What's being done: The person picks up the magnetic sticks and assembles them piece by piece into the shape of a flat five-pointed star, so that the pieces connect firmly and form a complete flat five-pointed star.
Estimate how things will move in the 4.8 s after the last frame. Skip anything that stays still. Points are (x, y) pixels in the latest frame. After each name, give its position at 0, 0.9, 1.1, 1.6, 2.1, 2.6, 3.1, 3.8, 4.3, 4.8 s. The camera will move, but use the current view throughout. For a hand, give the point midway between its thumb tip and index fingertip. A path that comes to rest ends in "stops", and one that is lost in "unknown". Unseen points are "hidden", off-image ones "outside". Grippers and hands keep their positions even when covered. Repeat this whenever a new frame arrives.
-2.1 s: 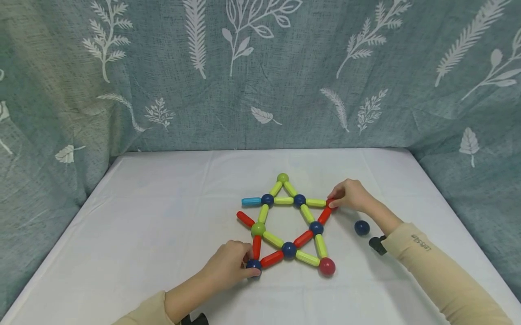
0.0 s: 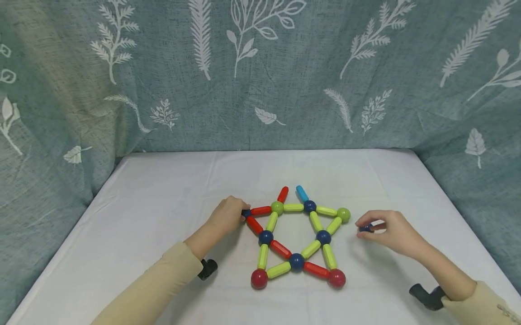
dark blue magnetic ball: (366, 227) (365, 225) (361, 205) (309, 178) (297, 179) (291, 183) stops
right hand: (342, 231) (349, 221) (344, 204) (297, 177) (285, 178) (280, 181) (279, 182) (277, 183) (301, 198) (328, 212)

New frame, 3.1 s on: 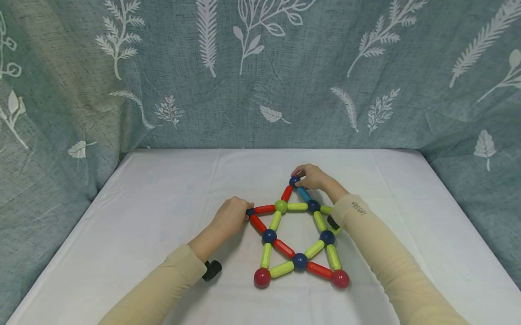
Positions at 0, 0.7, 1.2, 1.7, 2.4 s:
multicolored magnetic star assembly: (298, 235) (298, 234) (298, 234) (298, 233) (298, 218)
left hand: (241, 210) (241, 210) (241, 210) (241, 209) (243, 196)
right hand: (283, 181) (281, 182) (306, 197) (333, 212) (330, 199)

